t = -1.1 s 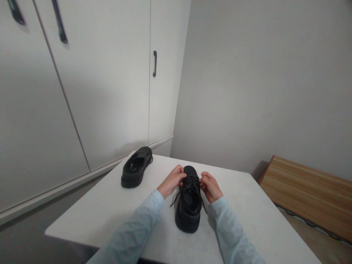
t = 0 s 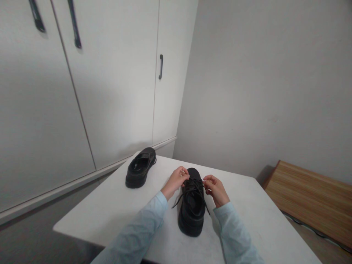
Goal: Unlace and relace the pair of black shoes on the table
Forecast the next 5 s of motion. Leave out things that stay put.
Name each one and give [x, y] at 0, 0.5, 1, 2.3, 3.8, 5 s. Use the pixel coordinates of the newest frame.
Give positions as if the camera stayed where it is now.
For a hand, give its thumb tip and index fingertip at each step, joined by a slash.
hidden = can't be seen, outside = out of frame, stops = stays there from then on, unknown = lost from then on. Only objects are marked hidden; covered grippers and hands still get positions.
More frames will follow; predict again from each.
left hand: [190, 177]/[189, 174] [196, 181]/[195, 180] [195, 182]/[194, 182] [193, 179]/[189, 182] [186, 180]/[182, 183] [193, 191]/[193, 188]
right hand: [203, 183]/[205, 181] [200, 179]/[202, 184] [197, 182]/[199, 185] [198, 182]/[202, 186] [202, 190]/[207, 192] [197, 193]/[208, 199]

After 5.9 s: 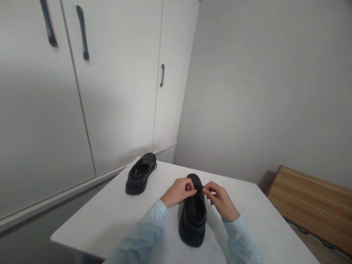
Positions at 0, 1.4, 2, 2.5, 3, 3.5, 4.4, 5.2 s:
left hand: [196, 191]/[193, 192] [200, 198]/[198, 194] [195, 192]/[198, 189] [196, 190]/[199, 189] [199, 189]/[194, 188] [192, 175]/[189, 182] [177, 164]/[176, 172] [178, 167]/[172, 173]
right hand: [203, 188]/[203, 194] [202, 183]/[201, 188] [202, 184]/[202, 189] [204, 183]/[202, 188] [207, 182]/[205, 186] [211, 181]/[211, 188] [225, 178]/[225, 186] [223, 178]/[226, 187]

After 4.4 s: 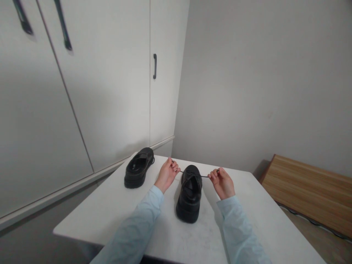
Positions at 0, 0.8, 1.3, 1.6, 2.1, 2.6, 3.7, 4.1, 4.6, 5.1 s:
black shoelace: [194, 176] [193, 179] [193, 179] [193, 179] [194, 183] [195, 179] stops
left hand: [173, 157]/[172, 164] [174, 159]/[169, 165] [185, 167]/[179, 169] [190, 179]/[188, 179] [191, 179]/[190, 180] [194, 179]/[193, 182] [188, 176]/[193, 178] [193, 177]/[195, 177] stops
right hand: [220, 167]/[220, 175] [218, 167]/[221, 176] [213, 168]/[216, 174] [197, 179]/[200, 181] [197, 187]/[201, 192] [200, 180]/[196, 181] [199, 178]/[195, 175] [198, 179]/[193, 176] [195, 180]/[192, 176] [196, 181]/[192, 176]

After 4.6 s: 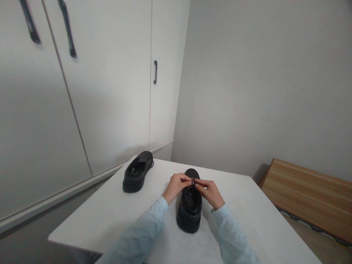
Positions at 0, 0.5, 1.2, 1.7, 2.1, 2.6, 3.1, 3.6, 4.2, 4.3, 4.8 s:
left hand: [192, 182]/[193, 181] [193, 183]/[193, 183] [192, 184]/[193, 184] [188, 183]/[189, 184] [191, 183]/[189, 184] [192, 180]/[187, 185] [189, 180]/[185, 185] [187, 184]/[183, 187] [188, 182]/[184, 186] [189, 182]/[185, 185] [184, 178]/[182, 181]
right hand: [194, 184]/[191, 180] [195, 186]/[191, 180] [195, 184]/[196, 185] [198, 185]/[198, 186] [196, 183]/[198, 186] [197, 182]/[201, 187] [199, 184]/[203, 188] [201, 187]/[202, 191] [200, 187]/[202, 190] [199, 185]/[200, 188] [189, 193]/[191, 191]

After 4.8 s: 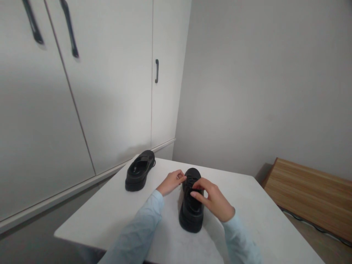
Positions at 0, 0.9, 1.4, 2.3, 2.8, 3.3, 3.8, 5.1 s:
black leather shoe: [192, 200] [192, 198] [202, 191] [249, 193] [242, 190] stops
black shoelace: [191, 181] [194, 183] [203, 176] [249, 181] [243, 179] stops
left hand: [186, 177]/[184, 180] [185, 180]/[184, 181] [185, 179]/[184, 182] [183, 180]/[183, 182] [182, 181]/[183, 183] [182, 181]/[183, 183] [181, 181]/[182, 182] [146, 182]/[150, 175]
right hand: [192, 193]/[193, 191] [186, 209]/[185, 209] [202, 197]/[201, 196] [253, 199]/[253, 197] [248, 197]/[248, 194] [232, 191]/[232, 185] [197, 190]/[193, 187] [204, 189]/[200, 187]

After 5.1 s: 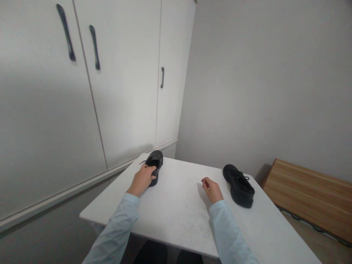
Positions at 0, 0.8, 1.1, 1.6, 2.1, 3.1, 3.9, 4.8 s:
black leather shoe: [152, 168] [188, 181] [194, 185] [194, 189] [193, 191] [194, 192] [196, 193] [197, 194]
gray insole: hidden [159, 172] [159, 172] [159, 172] [160, 168] [174, 178] [179, 188] [179, 189]
black shoelace: [144, 162] [144, 162] [144, 162] [144, 162] [144, 162] [144, 162] [144, 162] [166, 169]
left hand: [154, 176]/[156, 170] [192, 194]/[194, 194] [200, 199]/[201, 201] [202, 201]/[203, 198] [173, 174]/[172, 168] [171, 177]/[170, 178] [175, 186]/[170, 183] [172, 174]/[172, 173]
right hand: [204, 183]/[201, 182] [205, 182]/[202, 181] [206, 180]/[203, 180] [202, 180]/[202, 173] [201, 181]/[201, 174] [201, 182]/[201, 175] [207, 185]/[207, 178] [208, 184]/[206, 177]

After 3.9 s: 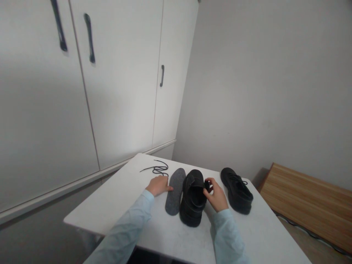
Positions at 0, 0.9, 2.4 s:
left hand: [171, 189]/[166, 186] [168, 176]/[168, 175] [174, 172]/[177, 169]

